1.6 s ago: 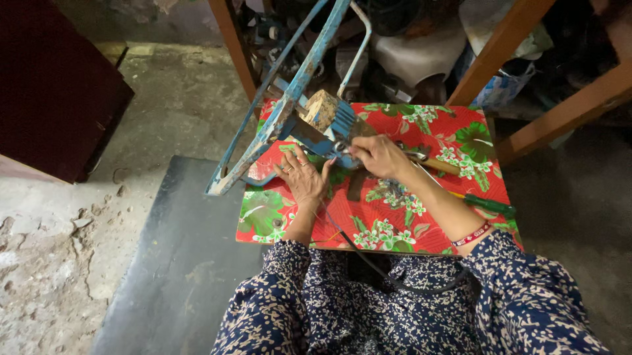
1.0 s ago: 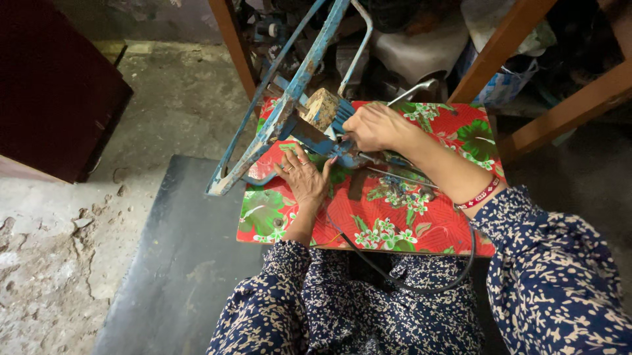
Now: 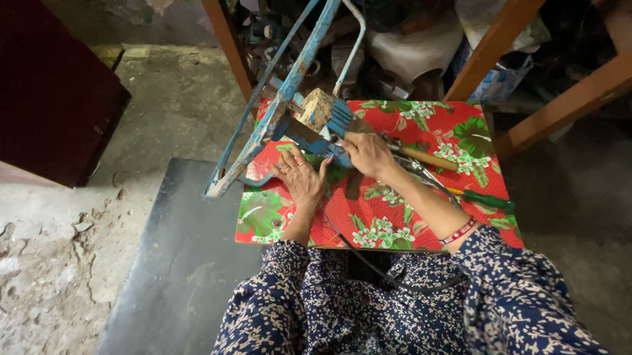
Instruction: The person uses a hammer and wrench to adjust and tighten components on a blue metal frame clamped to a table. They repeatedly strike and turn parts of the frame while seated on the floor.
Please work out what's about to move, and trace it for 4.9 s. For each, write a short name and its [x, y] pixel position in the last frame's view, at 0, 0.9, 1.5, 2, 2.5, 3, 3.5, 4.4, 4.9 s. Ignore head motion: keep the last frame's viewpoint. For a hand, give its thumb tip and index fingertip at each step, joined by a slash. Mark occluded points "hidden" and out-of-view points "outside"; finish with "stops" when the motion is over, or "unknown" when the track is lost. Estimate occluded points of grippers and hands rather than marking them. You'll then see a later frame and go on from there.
long silver ring wrench: [371, 145] [377, 95] [376, 145] [390, 143] [386, 100] [374, 92] [387, 107] [398, 128] [377, 96]
right hand: [342, 141]/[351, 146] [354, 138]/[348, 133] [341, 140]/[353, 150] [355, 135]/[359, 138] [348, 138]/[347, 131] [347, 132]/[347, 129] [353, 135]/[348, 133] [354, 139]/[362, 138] [346, 136]/[347, 129]

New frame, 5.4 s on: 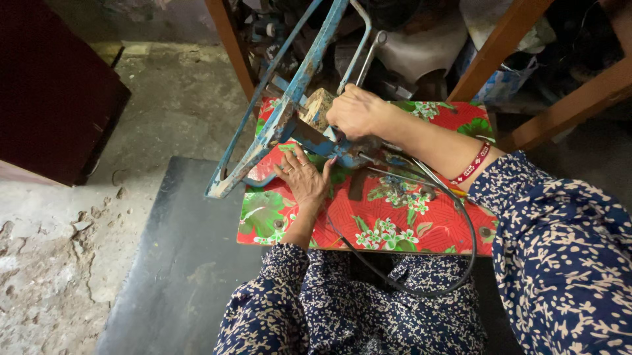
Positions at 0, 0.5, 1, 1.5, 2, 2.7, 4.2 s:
long silver ring wrench: [359, 83] [379, 149] [384, 154] [398, 116] [372, 89] [381, 149] [395, 141]
left hand: [333, 160]/[293, 145] [331, 160]/[293, 145] [334, 160]/[294, 144] [333, 160]/[294, 144] [334, 160]/[295, 145] [332, 163]/[296, 143] [326, 90]/[321, 103]
right hand: [347, 131]/[340, 127] [343, 146]/[353, 154] [346, 145]/[354, 145] [352, 136]/[352, 133] [350, 131]/[345, 127] [350, 141]/[354, 142] [361, 132]/[368, 136]

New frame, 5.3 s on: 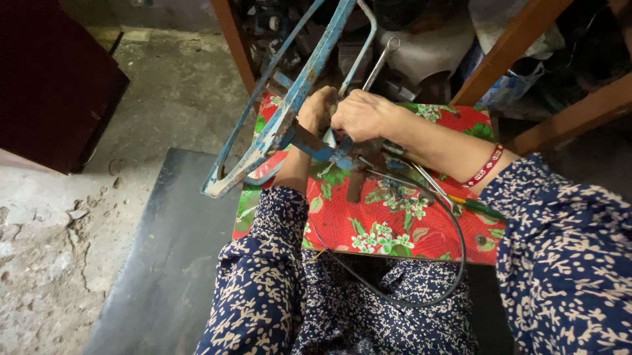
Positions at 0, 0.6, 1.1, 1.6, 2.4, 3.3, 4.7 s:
long silver ring wrench: [366, 87] [376, 100] [395, 126] [383, 165] [383, 93] [384, 154] [385, 101]
right hand: [349, 131]/[348, 130] [349, 138]/[348, 133] [355, 140]/[352, 140] [352, 149]/[354, 152] [355, 132]/[351, 127] [346, 141]/[352, 147] [358, 139]/[352, 134]

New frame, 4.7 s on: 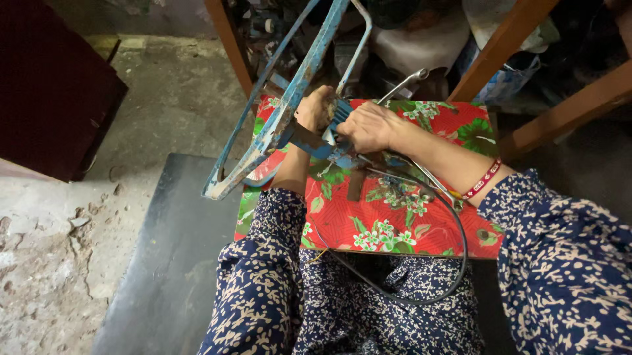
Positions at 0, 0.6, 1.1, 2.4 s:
long silver ring wrench: [382, 101] [388, 118] [389, 134] [389, 139]
left hand: [327, 88]/[329, 102] [334, 95]/[331, 93] [328, 90]/[329, 102] [330, 86]/[314, 99]
right hand: [357, 139]/[351, 134] [340, 143]/[351, 138] stops

